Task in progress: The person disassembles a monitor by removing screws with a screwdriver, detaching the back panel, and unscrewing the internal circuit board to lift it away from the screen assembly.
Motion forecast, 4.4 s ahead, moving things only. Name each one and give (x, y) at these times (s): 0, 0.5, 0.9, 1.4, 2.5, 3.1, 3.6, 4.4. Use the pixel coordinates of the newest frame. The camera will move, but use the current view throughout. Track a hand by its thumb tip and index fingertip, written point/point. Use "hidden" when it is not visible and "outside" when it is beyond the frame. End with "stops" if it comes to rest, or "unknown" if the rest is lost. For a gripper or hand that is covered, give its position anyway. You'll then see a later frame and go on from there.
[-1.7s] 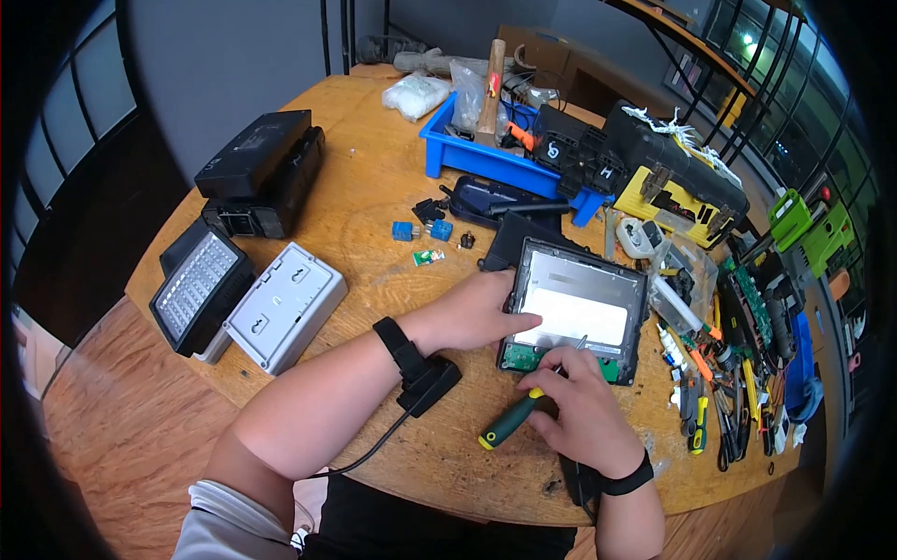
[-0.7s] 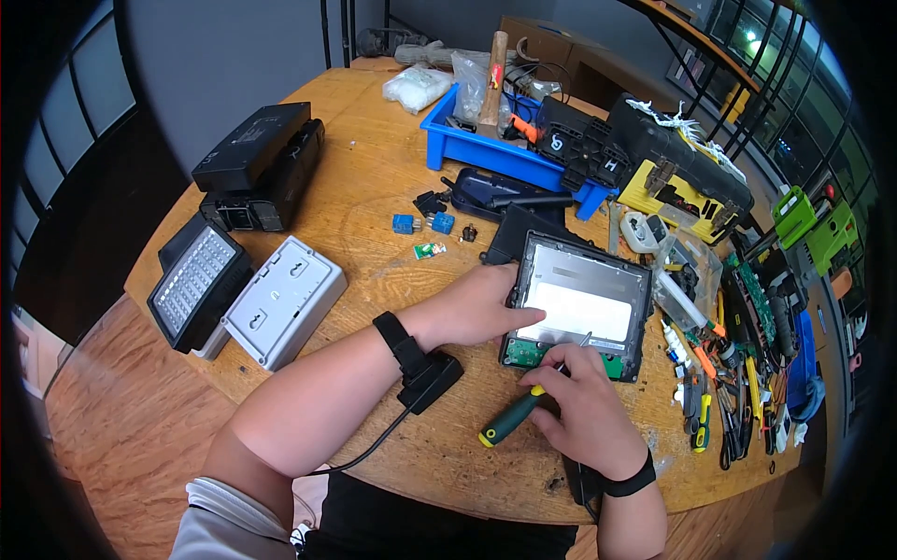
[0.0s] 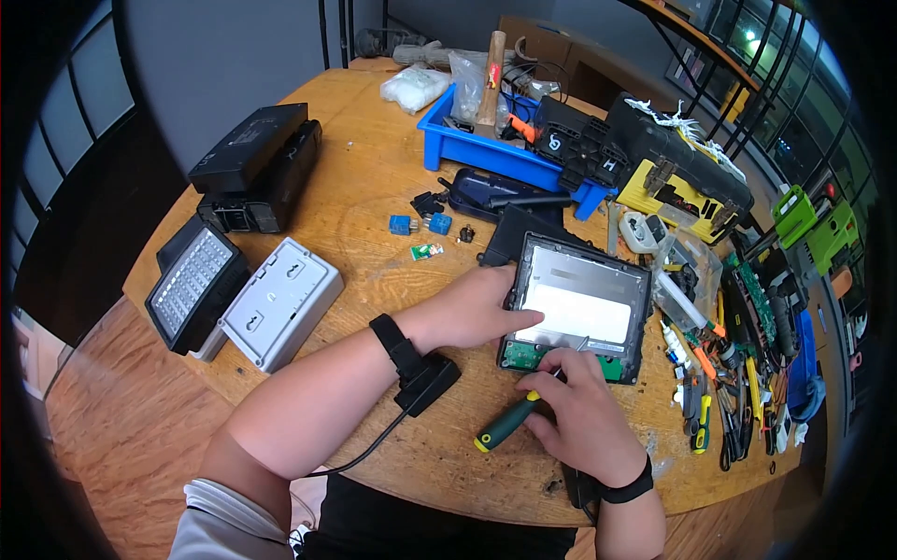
green and yellow screwdriver: (519, 410) (519, 409) (519, 409) (519, 410) (518, 413) (516, 416) (508, 425) (508, 416)
right hand: (533, 419)/(529, 389) (533, 419)/(530, 390) (533, 419)/(530, 390) (533, 420)/(529, 390) (532, 421)/(529, 391) (531, 425)/(527, 393) (523, 439)/(523, 403) (517, 432)/(525, 396)

